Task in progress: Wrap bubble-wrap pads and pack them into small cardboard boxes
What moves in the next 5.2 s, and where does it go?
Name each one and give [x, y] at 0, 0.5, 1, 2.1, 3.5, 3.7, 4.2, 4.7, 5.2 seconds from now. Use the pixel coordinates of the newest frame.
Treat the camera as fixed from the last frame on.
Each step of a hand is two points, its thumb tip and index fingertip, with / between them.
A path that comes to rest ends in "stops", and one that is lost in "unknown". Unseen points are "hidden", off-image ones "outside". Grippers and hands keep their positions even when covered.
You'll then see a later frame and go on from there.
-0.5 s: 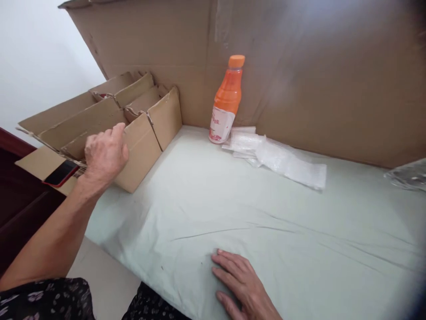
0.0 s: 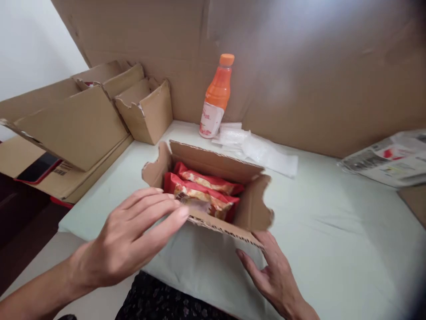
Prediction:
cardboard box with red snack packs: [206, 196] [207, 193] [232, 147] [236, 147] stops
long bubble-wrap strip: [273, 158] [273, 158] [273, 158] [222, 228] [213, 260] [211, 259] [212, 265] [221, 226] [211, 222]
left hand: [159, 227]/[189, 225] [176, 208]/[166, 208] [210, 169]/[199, 160] [199, 201]/[203, 187] [189, 280]/[186, 242] [180, 300]/[190, 290] [194, 310]/[197, 283] [200, 230]/[203, 227] [197, 254]/[208, 243]
right hand: [243, 248]/[242, 225] [236, 255]/[238, 226] [269, 182]/[270, 167] [245, 264]/[238, 244] [251, 188]/[253, 197] [240, 189]/[237, 192] [248, 206]/[246, 190] [235, 280]/[230, 256] [227, 258]/[218, 246]

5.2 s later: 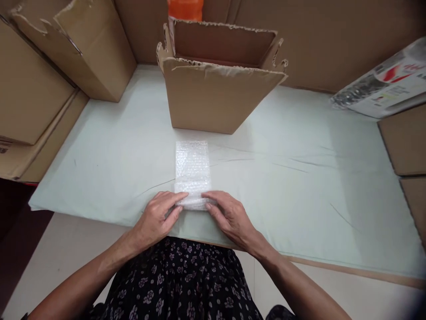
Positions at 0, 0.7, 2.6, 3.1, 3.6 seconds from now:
cardboard box with red snack packs: [216, 82] [216, 82] [219, 146] [221, 146] [219, 142]
long bubble-wrap strip: [193, 176] [194, 175] hidden [201, 157] [216, 153]
left hand: [180, 205]/[190, 194] [180, 189]/[183, 176] [183, 160]/[198, 161] [180, 165]/[194, 169] [160, 168]/[151, 147]
right hand: [209, 204]/[200, 196] [205, 193]/[201, 182] unknown

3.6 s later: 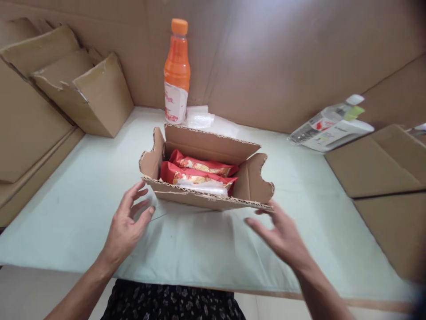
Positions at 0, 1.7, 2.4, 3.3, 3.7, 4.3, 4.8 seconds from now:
cardboard box with red snack packs: [205, 176] [371, 163] [357, 156] stops
cardboard box with tissue packs: [93, 96] [93, 96] [93, 96] [99, 97] [126, 174] [166, 153] [169, 153]
left hand: [151, 204]/[143, 183] [259, 206]/[267, 196] [261, 208]/[270, 199] [90, 97]/[79, 69] unknown
right hand: [248, 211]/[251, 199] [348, 187]/[409, 190] [281, 199]/[282, 192] [226, 222]/[221, 205] [228, 219]/[226, 203] [205, 189]/[206, 166] [233, 134]/[233, 125]

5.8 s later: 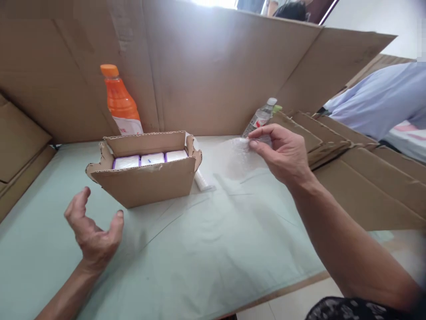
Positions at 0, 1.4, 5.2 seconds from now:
clear bubble-wrap sheet: [234, 158] [171, 221] [151, 156]
left hand: [127, 210]/[91, 189] [138, 223]/[136, 209] [94, 185]/[83, 167]
right hand: [249, 142]/[249, 139] [195, 161]/[193, 156] [206, 165]/[207, 156]

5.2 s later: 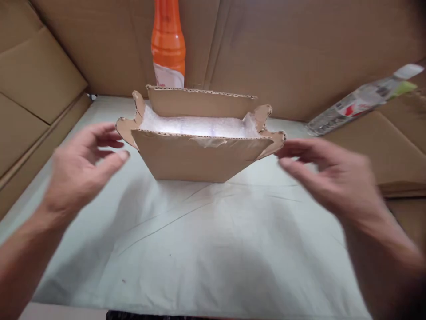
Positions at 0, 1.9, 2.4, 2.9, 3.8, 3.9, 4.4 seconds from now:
cardboard box with tissue packs: [198, 142] outside [418, 235] stops
folded bubble-wrap pad: hidden [243, 146] [243, 146] [241, 147] [217, 130] [208, 125] [191, 122]
flat bubble-wrap piece: hidden [204, 121] [204, 121] [201, 119] [184, 128] [174, 122] [167, 123]
left hand: [129, 150]/[118, 124] [237, 246]/[237, 237] [212, 183]/[216, 172] [186, 122]/[190, 120] [179, 144]/[181, 140] [176, 141]/[176, 138] [171, 138]/[173, 135]
right hand: [280, 156]/[278, 142] outside [320, 226]/[328, 208] [244, 152]/[236, 144] [222, 131]/[225, 126] [209, 131]/[209, 129] [196, 137]/[194, 129]

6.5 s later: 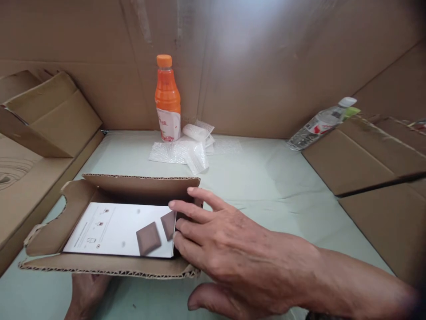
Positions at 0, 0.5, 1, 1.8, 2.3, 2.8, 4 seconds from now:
cardboard box with white carton: [116, 229] [125, 201] [135, 177] [154, 167] [155, 151] stops
curled bubble-wrap sheet: [197, 133] [197, 133] [198, 133] [233, 189] [224, 185] [202, 245] [205, 231]
left hand: [111, 254]/[106, 230] [126, 229]/[114, 217] [138, 204]/[121, 195] [142, 196]/[129, 190] [138, 186]/[121, 173] [185, 248]/[184, 212] [188, 241]/[185, 213]
right hand: [189, 307]/[188, 252] [193, 232]/[192, 194] [202, 136]/[197, 129] [194, 198]/[194, 173] [220, 186]/[222, 172] [222, 221]/[214, 219] unknown

